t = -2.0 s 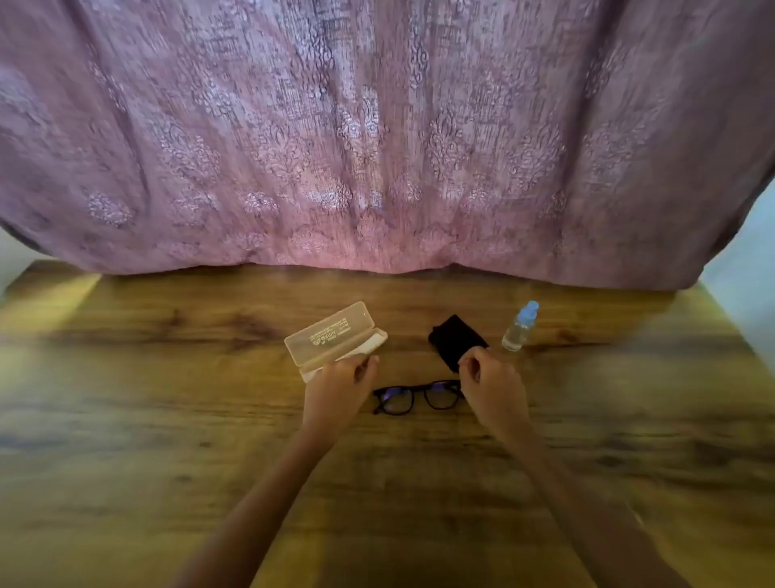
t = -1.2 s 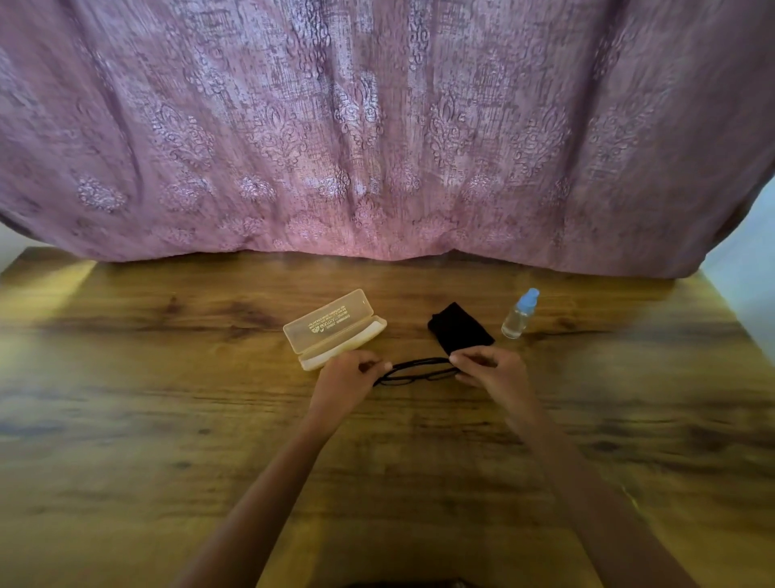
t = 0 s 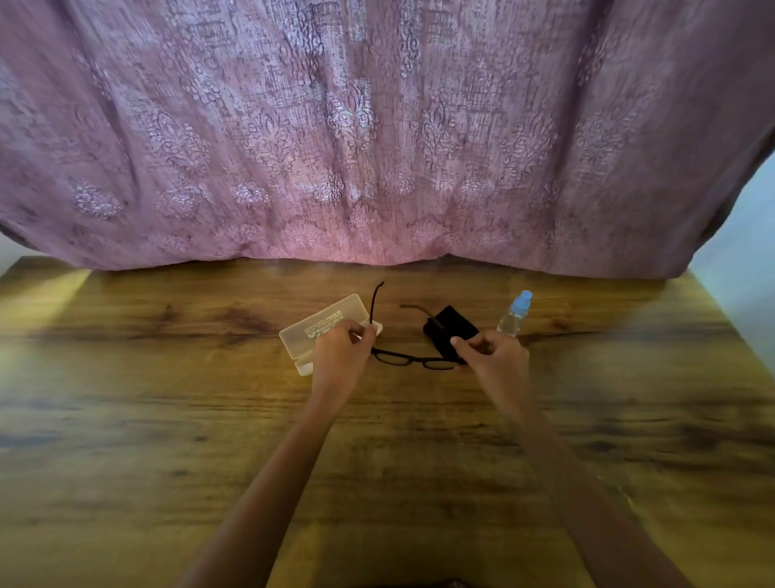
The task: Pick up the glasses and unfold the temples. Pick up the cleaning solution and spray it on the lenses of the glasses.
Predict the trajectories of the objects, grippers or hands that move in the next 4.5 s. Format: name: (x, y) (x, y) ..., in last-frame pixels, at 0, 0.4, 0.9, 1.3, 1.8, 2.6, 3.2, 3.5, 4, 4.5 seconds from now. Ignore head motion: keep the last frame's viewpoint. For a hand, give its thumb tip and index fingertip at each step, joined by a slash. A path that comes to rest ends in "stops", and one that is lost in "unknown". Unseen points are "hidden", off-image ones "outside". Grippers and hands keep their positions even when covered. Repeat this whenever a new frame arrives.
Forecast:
black-framed glasses: (417, 359) (427, 346) (442, 318) (448, 307) (437, 305) (429, 310) (426, 310) (422, 313) (418, 317) (416, 317)
small clear spray bottle with blue top: (515, 315) (515, 315) (515, 315) (521, 313) (518, 304) (432, 341) (433, 344) (457, 330) (468, 320) (487, 312)
left hand: (371, 322)/(367, 332) (371, 328)/(382, 314) (383, 319)/(399, 305) (390, 316)/(396, 301) (378, 325)/(387, 309) (376, 333)/(381, 317) (376, 335)/(380, 320) (372, 338)/(374, 322) (367, 346)/(369, 321) (365, 347)/(367, 322)
right hand: (454, 341)/(461, 349) (470, 322)/(473, 327) (479, 293)/(476, 304) (508, 314)/(534, 292) (500, 309)/(526, 280) (401, 358)/(414, 306) (403, 360)/(413, 310) (422, 344)/(439, 296) (434, 337)/(449, 293) (458, 326)/(470, 286)

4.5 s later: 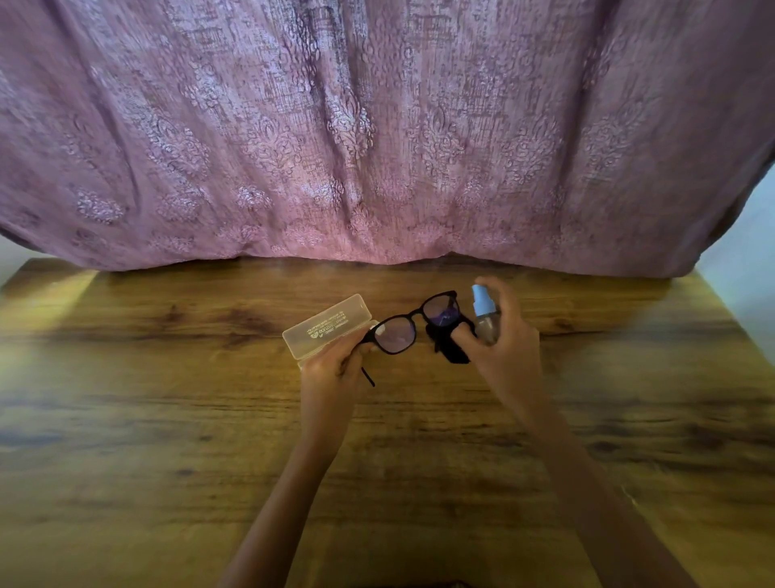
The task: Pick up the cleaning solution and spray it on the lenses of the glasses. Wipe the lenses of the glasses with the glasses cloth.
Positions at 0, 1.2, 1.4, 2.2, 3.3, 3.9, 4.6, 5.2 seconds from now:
small clear spray bottle with blue top: (487, 313) (524, 329) stops
black glasses cloth: (449, 341) (449, 341) (449, 341) (455, 348) (423, 352) (419, 349) (421, 347) (414, 365)
right hand: (460, 326)/(472, 286) (504, 346)/(535, 332) (477, 347)/(486, 335) (452, 343)/(462, 335) (423, 363)/(422, 327) (416, 356)/(416, 324) (418, 354)/(416, 324) (415, 376)/(411, 341)

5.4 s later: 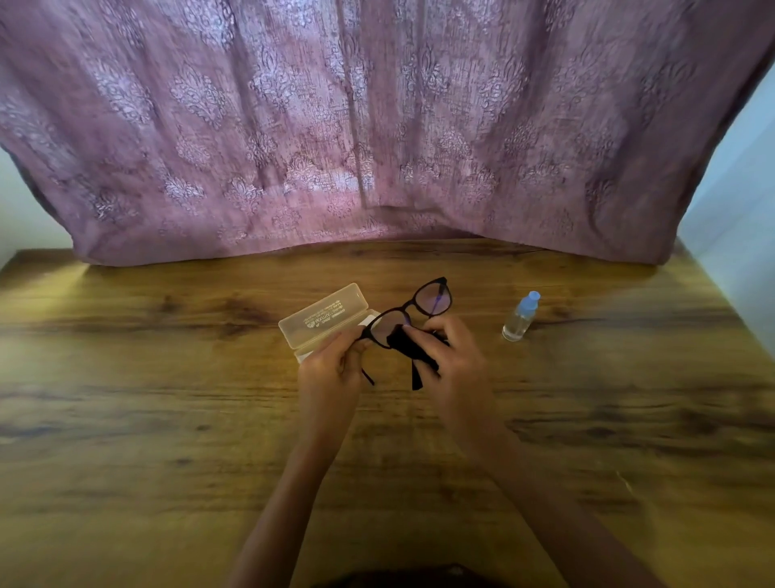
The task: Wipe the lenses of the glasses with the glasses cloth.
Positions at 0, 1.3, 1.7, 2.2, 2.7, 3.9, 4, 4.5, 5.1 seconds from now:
black-framed glasses: (411, 308) (417, 307) (417, 306) (419, 304) (427, 306) (421, 305) stops
black glasses cloth: (413, 347) (415, 331) (410, 352) (419, 346) (404, 339) (418, 347) (407, 356) (418, 347) (415, 329)
left hand: (360, 342)/(368, 326) (367, 340)/(374, 321) (366, 339)/(375, 322) (367, 339)/(379, 319) (375, 341)/(386, 324) (371, 337)/(381, 320) stops
right hand: (417, 361)/(412, 326) (415, 336)/(412, 308) (414, 366)/(410, 331) (421, 358)/(419, 325) (408, 346)/(403, 316) (421, 363)/(418, 328) (412, 372)/(407, 336) (421, 361)/(419, 327) (419, 338)/(414, 307)

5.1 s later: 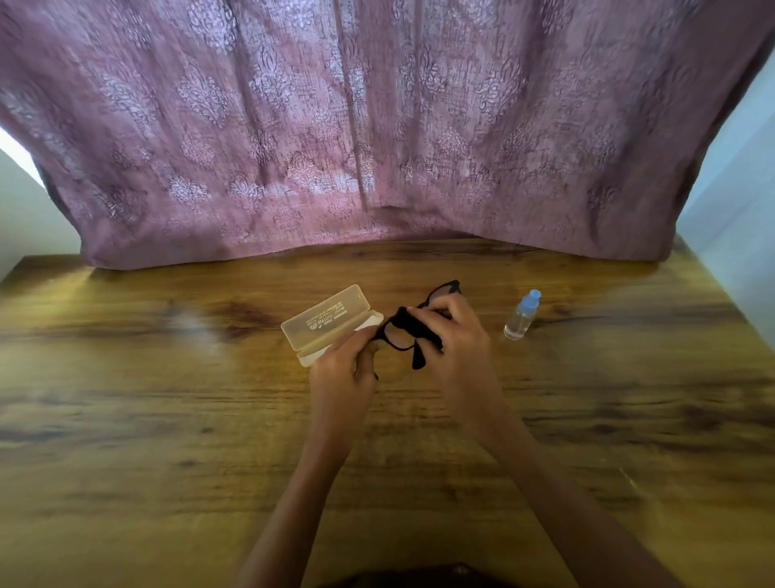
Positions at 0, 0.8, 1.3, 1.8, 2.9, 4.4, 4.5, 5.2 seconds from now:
black-framed glasses: (420, 308) (416, 318) (410, 315) stops
black glasses cloth: (417, 329) (471, 294) (461, 314) (450, 315) (428, 335) stops
left hand: (371, 342)/(380, 324) (384, 336)/(391, 336) (405, 311)/(403, 329) (402, 311)/(393, 335) (402, 308)/(400, 335) (397, 302)/(395, 327) (397, 304)/(395, 328) (403, 310)/(404, 332)
right hand: (420, 338)/(415, 307) (454, 297)/(455, 294) (448, 308)/(442, 290) (450, 314)/(442, 287) (429, 339)/(421, 314) (433, 336)/(426, 309) (430, 339)/(423, 313) (427, 331)/(417, 306)

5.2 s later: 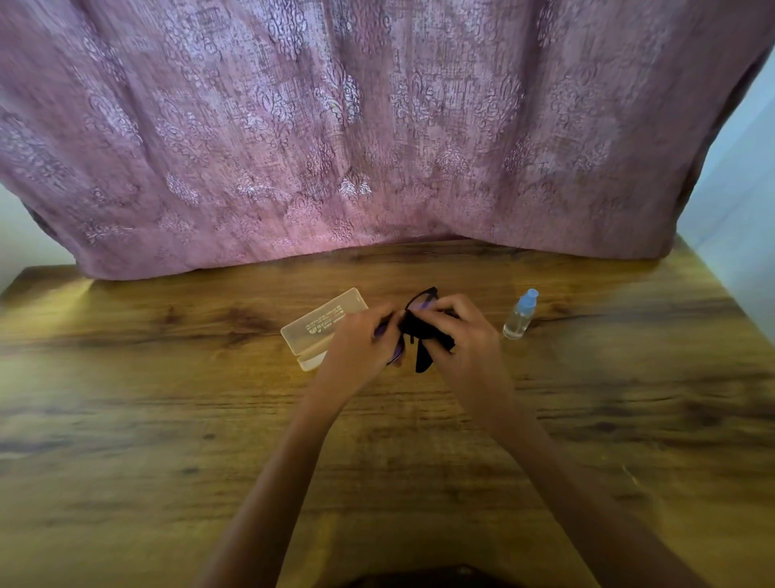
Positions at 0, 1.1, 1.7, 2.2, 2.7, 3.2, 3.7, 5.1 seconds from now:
black glasses cloth: (425, 332) (426, 331) (432, 330) (426, 322) (446, 313) (437, 328) (415, 335) (454, 358)
left hand: (401, 312)/(403, 334) (393, 303)/(393, 326) (394, 306)/(396, 328) (400, 316)/(408, 328) (397, 305)/(399, 325) (394, 306)/(396, 328) (392, 310)/(392, 325) (391, 312)/(391, 290)
right hand: (426, 333)/(415, 308) (425, 336)/(420, 310) (429, 332)/(425, 310) (428, 321)/(419, 299) (443, 311)/(438, 290) (435, 330)/(430, 305) (419, 336)/(411, 311) (414, 290)/(409, 295)

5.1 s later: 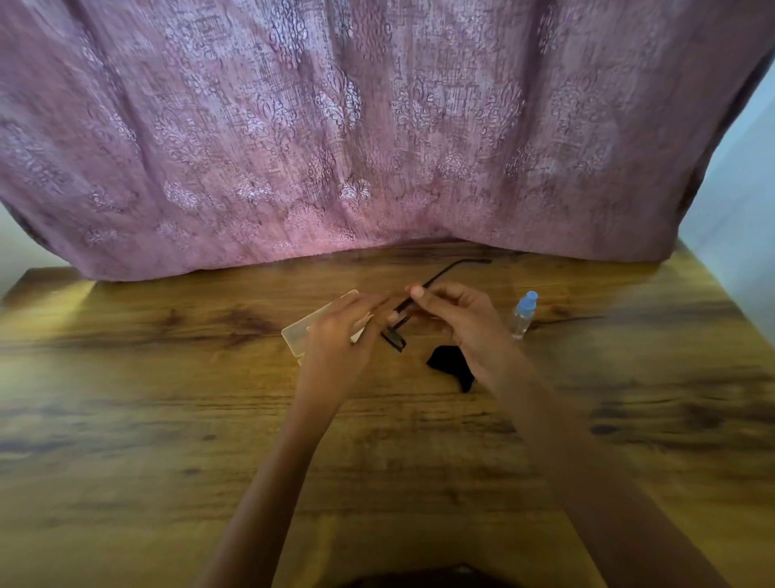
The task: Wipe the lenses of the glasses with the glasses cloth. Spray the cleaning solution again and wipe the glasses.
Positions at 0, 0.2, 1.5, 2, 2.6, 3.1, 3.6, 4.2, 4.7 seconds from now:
black-framed glasses: (397, 320) (394, 317) (408, 301) (422, 300) (427, 300) (426, 302) (428, 304) (422, 306) (422, 307)
small clear spray bottle with blue top: (523, 315) (523, 315) (517, 317) (417, 335) (424, 331) (424, 335) (422, 329) (443, 319) (466, 318)
left hand: (391, 313)/(391, 292) (391, 321)/(387, 314) (354, 308)/(363, 305) (359, 318)/(369, 311) (361, 319)/(373, 309) stops
right hand: (414, 291)/(409, 297) (398, 298)/(398, 300) (505, 319)/(533, 279) (406, 347)/(406, 289) (405, 347)/(409, 294) (389, 352)/(407, 302) (393, 343)/(405, 304) (417, 331)/(428, 284) (450, 329)/(452, 291)

